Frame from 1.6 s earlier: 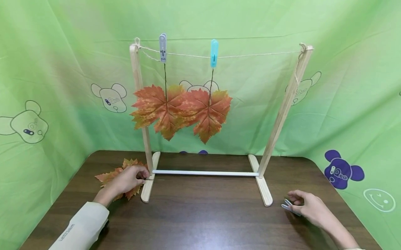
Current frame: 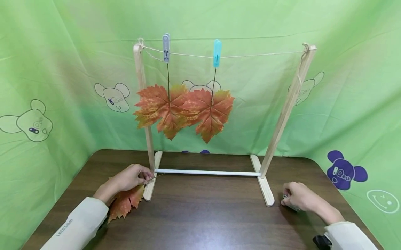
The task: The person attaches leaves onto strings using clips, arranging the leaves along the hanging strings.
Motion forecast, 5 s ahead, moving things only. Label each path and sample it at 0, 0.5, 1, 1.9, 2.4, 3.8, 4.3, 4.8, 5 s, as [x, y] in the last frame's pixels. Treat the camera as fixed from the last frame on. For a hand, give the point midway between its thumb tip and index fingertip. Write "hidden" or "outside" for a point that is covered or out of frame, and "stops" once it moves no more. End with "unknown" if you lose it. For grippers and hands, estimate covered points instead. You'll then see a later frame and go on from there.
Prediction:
orange artificial maple leaf: [125, 197] [130, 199] [144, 194] [179, 177] [199, 165] [246, 130] [250, 126] [255, 123] [255, 122]
gray-blue plastic clothespin: [285, 199] [284, 192] [278, 180] [265, 166] [266, 160] [278, 112] [277, 92] [279, 68] [279, 61]
left hand: [161, 180] [168, 178] [184, 174] [220, 158] [236, 141] [266, 90] [271, 87] [275, 86] [275, 86]
right hand: [294, 200] [292, 194] [285, 183] [269, 169] [270, 160] [285, 111] [284, 89] [288, 65] [290, 56]

